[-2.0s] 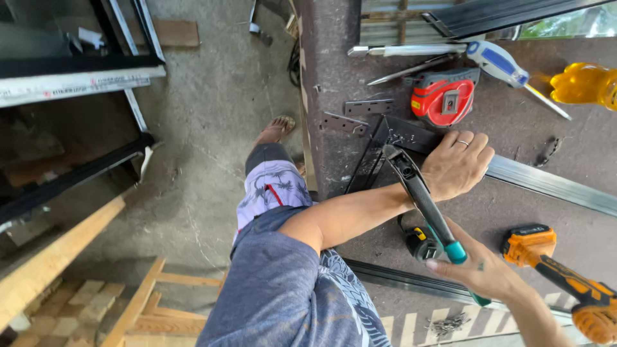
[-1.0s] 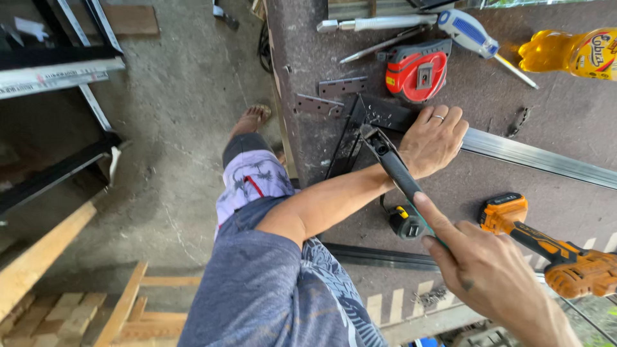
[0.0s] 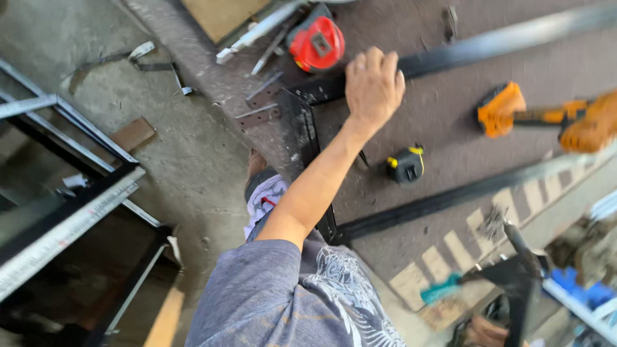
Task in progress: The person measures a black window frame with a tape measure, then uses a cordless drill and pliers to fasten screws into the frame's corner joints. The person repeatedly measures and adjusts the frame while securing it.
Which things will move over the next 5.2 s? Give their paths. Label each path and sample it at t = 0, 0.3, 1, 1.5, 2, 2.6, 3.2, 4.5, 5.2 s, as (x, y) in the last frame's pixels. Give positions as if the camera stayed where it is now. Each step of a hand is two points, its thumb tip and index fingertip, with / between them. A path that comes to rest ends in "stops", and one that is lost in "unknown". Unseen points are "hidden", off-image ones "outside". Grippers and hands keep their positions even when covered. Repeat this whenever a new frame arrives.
hand riveter with teal grips: (501, 273) (433, 273) (408, 244) stops
orange cordless drill: (550, 117) (550, 117) (550, 117) (550, 117) (550, 117) (558, 167) (546, 270) hidden (485, 221)
black and yellow tape measure: (406, 165) (406, 165) (406, 165) (406, 165) (406, 165) (448, 201) (448, 202) (231, 94) (255, 135)
black rectangular window frame: (419, 64) (414, 42) (390, 76) (419, 70) (397, 55) stops
left hand: (401, 75)/(393, 60) (385, 78)/(385, 46) (350, 125)/(365, 96) (352, 118)/(361, 91) (367, 149)/(379, 123) (401, 183)/(420, 166) (404, 183)/(419, 164) (209, 124)/(231, 98) (180, 128)/(192, 100)
right hand: (471, 319)/(481, 302) (418, 277)/(421, 275) (361, 222)/(393, 221) (366, 218)/(407, 225) (380, 216)/(414, 219) (506, 130)/(531, 140) (487, 237)/(516, 236) (459, 216)/(452, 208) (484, 142)/(477, 141)

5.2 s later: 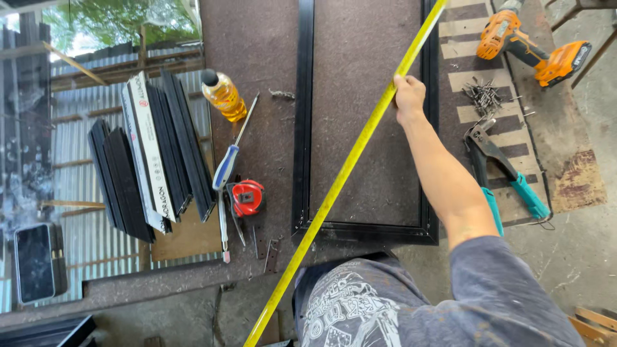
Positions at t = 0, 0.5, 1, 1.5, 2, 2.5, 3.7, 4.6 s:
black and yellow tape measure: (253, 339) (284, 281) (286, 279) (269, 263) (261, 275) (261, 273) (470, 268) (478, 273)
black rectangular window frame: (304, 116) (304, 116) (304, 116) (304, 116) (310, 162) (305, 165) (341, 105) (346, 99)
left hand: (269, 341)/(259, 317) (290, 284)/(273, 270) (293, 281)/(275, 266) (285, 267)/(266, 253) (280, 273)/(260, 258) (280, 271)/(261, 257) (445, 247)/(439, 241) (421, 232)/(405, 198)
right hand: (392, 78)/(389, 84) (357, 72)/(363, 54) (355, 73)/(361, 56) (341, 132)/(344, 109) (333, 242)/(320, 216) (331, 242)/(319, 217) (458, 255)/(445, 233) (465, 262)/(450, 245)

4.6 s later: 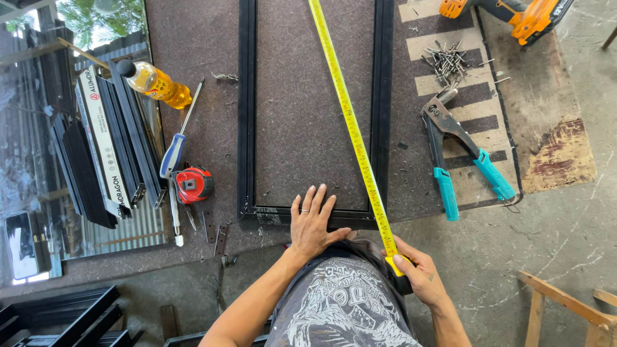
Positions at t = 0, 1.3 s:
black and yellow tape measure: (399, 272) (393, 285)
black rectangular window frame: (247, 106) (256, 156)
right hand: (397, 258)/(391, 238) (390, 274)/(380, 257)

